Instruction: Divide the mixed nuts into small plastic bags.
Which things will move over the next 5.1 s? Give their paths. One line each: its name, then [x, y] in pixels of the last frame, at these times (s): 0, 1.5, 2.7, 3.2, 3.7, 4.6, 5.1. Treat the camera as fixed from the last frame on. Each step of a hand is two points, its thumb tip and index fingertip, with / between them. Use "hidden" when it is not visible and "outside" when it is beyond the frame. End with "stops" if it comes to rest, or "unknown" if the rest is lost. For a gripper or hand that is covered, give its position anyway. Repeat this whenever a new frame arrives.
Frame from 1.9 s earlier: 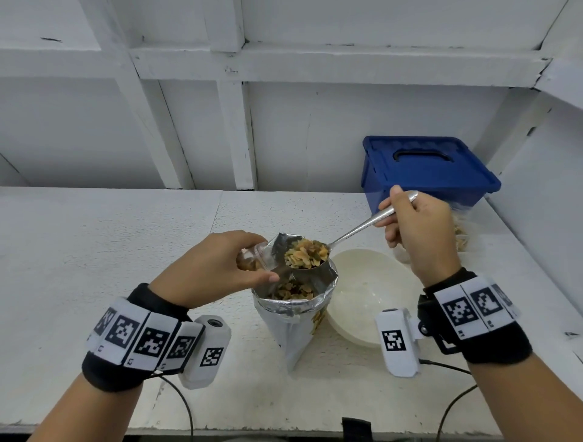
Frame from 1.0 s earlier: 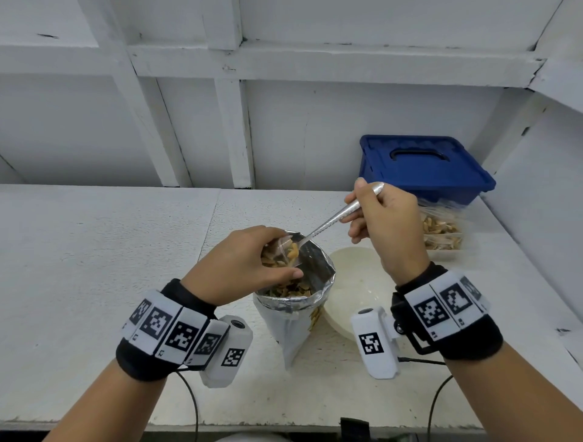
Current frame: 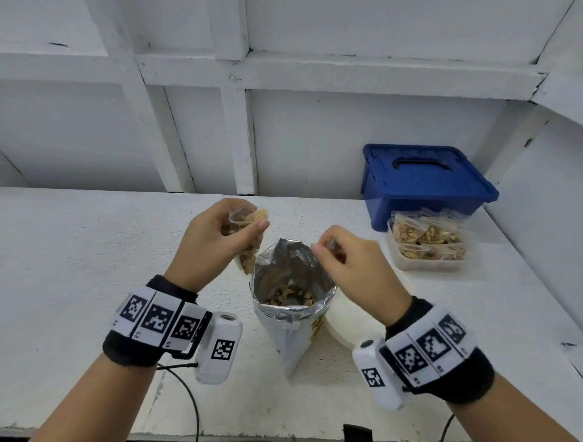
small clear zip bag: [248, 237] [404, 184] [455, 226] [450, 227] stops
small clear zip bag: hidden hidden hidden hidden hidden [390, 246] [299, 237]
left hand: [266, 223]/[259, 212] [233, 237]/[232, 236] [234, 302]/[218, 265] [234, 300]/[218, 265] [237, 302]/[221, 271] [236, 262]/[232, 246] [303, 217]/[300, 228]
right hand: [311, 246]/[318, 254] [433, 163]/[422, 166] [448, 235]/[461, 225] [453, 235]/[464, 226] [351, 303]/[349, 282] [382, 256]/[380, 258] [314, 238]/[304, 234]

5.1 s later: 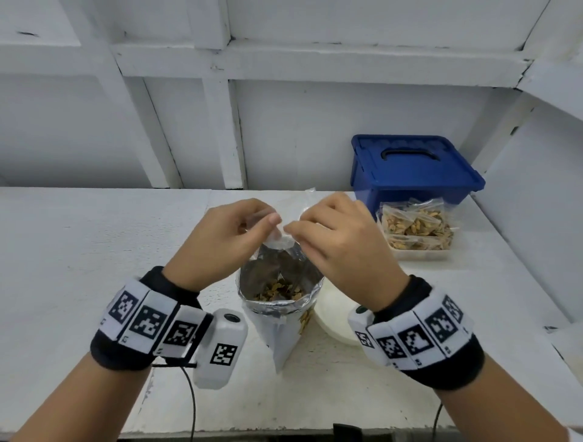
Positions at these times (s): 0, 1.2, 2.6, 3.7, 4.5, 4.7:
metal spoon: hidden hidden [296, 265] [308, 263] [332, 226] [320, 228]
small clear zip bag: [283, 232] [275, 236] [251, 256] [246, 252] [256, 257] [257, 257]
left hand: [286, 212]/[283, 223] [299, 257]/[280, 205] [275, 266]/[263, 243] [275, 263]/[263, 239] [280, 284]/[269, 241] [283, 279]/[273, 237]
right hand: [298, 232]/[289, 228] [286, 223]/[286, 229] [297, 244]/[292, 244] [333, 218]/[322, 234] [376, 190]/[360, 202] [362, 187]/[347, 201]

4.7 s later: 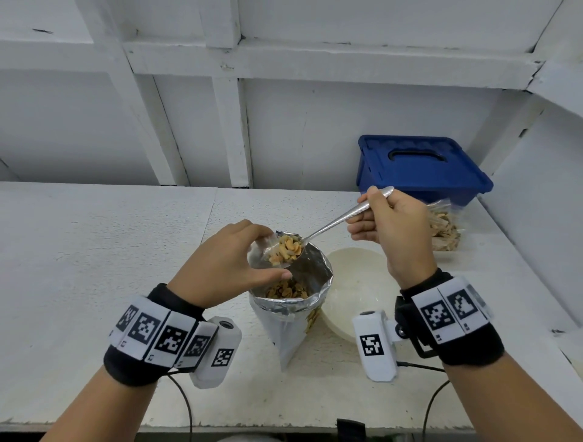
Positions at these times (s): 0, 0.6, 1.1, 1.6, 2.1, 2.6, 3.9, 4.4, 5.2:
metal spoon: [330, 226] [315, 202] [308, 255] [301, 270] [310, 266] [329, 248] [320, 206] [307, 257] [304, 268]
small clear zip bag: [267, 253] [265, 249] [255, 250] [257, 251] [259, 252] [255, 257] [265, 249] [255, 252] [258, 254]
left hand: [293, 276]/[282, 235] [295, 262]/[279, 226] [284, 263]/[271, 236] [284, 264]/[276, 238] [284, 263]/[277, 238] [279, 282]/[269, 237] [294, 264]/[277, 237] [281, 264]/[270, 240] [293, 266]/[272, 243]
right hand: [372, 186]/[357, 200] [345, 154]/[332, 169] [313, 226]/[310, 225] [296, 246]/[300, 257] [317, 225]/[310, 241] [365, 205]/[353, 219] [351, 162]/[336, 176] [308, 238]/[301, 237] [302, 242]/[300, 258]

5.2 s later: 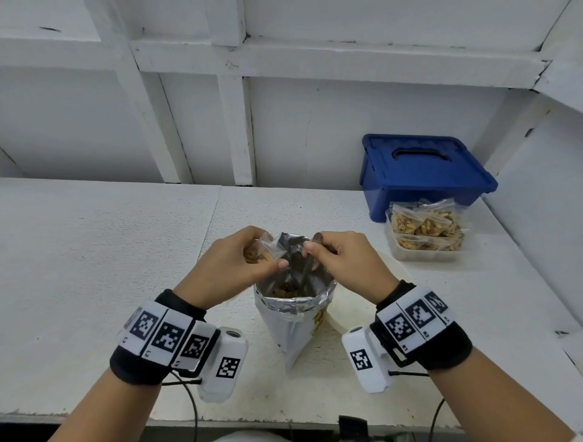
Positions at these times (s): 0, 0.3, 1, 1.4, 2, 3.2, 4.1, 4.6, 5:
metal spoon: [307, 265] [315, 262] [346, 237] [345, 224] [331, 194] hidden [304, 265] stops
small clear zip bag: [261, 251] [261, 252] [251, 261] [272, 259] [266, 244] [277, 213] [454, 206] [470, 227] [471, 224]
left hand: [296, 263]/[275, 240] [286, 264]/[276, 239] [276, 273]/[266, 239] [297, 271]/[284, 237] [289, 258]/[272, 236] [284, 193]/[274, 188] [224, 268]/[218, 258] [230, 294]/[214, 262] [230, 295]/[215, 262]
right hand: [306, 240]/[303, 255] [329, 219]/[321, 236] [389, 196]/[375, 210] [393, 184]/[376, 198] [376, 144]/[354, 159] [282, 230]/[286, 218] [473, 193]/[466, 195] [486, 218]/[481, 220] [463, 235]/[480, 218]

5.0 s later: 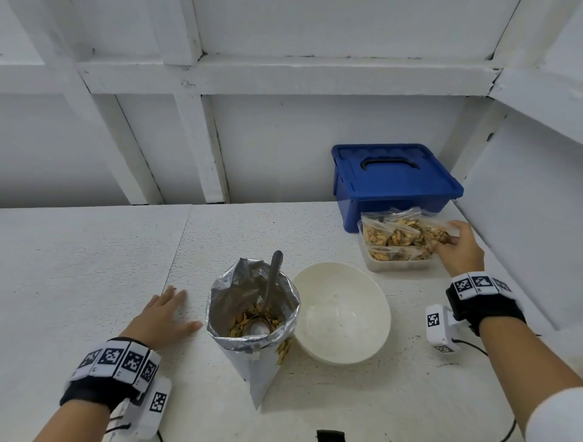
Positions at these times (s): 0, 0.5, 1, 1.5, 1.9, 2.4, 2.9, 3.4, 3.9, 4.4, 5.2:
small clear zip bag: [438, 233] [433, 237] [434, 238] [434, 248] stops
small clear zip bag: hidden hidden hidden hidden [322, 324] [320, 254] [248, 266] [252, 277] [236, 265] [232, 275] [208, 283]
left hand: [200, 322]/[184, 287] [200, 322]/[184, 288] [200, 322]/[183, 287] [202, 321]/[185, 289] [202, 323]/[186, 293] [199, 276]/[200, 261] [227, 240]/[229, 220] [239, 258]/[240, 239] [263, 294]/[246, 232] [264, 299]/[245, 246] [230, 292]/[230, 268]
right hand: [433, 243]/[448, 225] [441, 249]/[447, 245] [428, 247]/[439, 225] [319, 341]/[318, 298] [335, 313]/[330, 319] [335, 241]/[327, 234] [261, 252]/[254, 244] [263, 247]/[254, 239] [250, 254]/[246, 250] [274, 273]/[226, 284] [263, 261]/[264, 256]

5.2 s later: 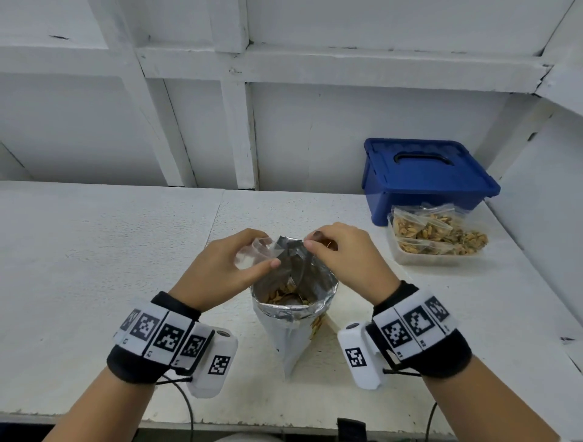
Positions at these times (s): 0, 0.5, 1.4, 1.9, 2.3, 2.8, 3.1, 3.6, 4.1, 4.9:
metal spoon: [302, 266] [302, 273] [333, 257] [349, 233] [330, 235] [343, 196] [329, 242] [300, 282] [319, 270] [352, 232]
small clear zip bag: [256, 253] [261, 254] [258, 254] [271, 264] [281, 264] [264, 253] [260, 252] [260, 259] [263, 259] [265, 268]
left hand: [277, 262]/[274, 242] [282, 261]/[275, 241] [279, 272]/[274, 236] [292, 291]/[277, 249] [305, 287]/[288, 248] [292, 265]/[276, 240] [283, 258]/[272, 239] [291, 260]/[278, 252] [295, 261]/[282, 250] [290, 281]/[283, 248]
right hand: [304, 239]/[303, 236] [298, 255]/[297, 260] [372, 214]/[359, 228] [401, 193]/[384, 207] [372, 194]/[357, 209] [398, 141]/[377, 160] [359, 202]/[345, 210] [298, 256]/[300, 264] [346, 224]/[335, 239] [411, 189]/[392, 203]

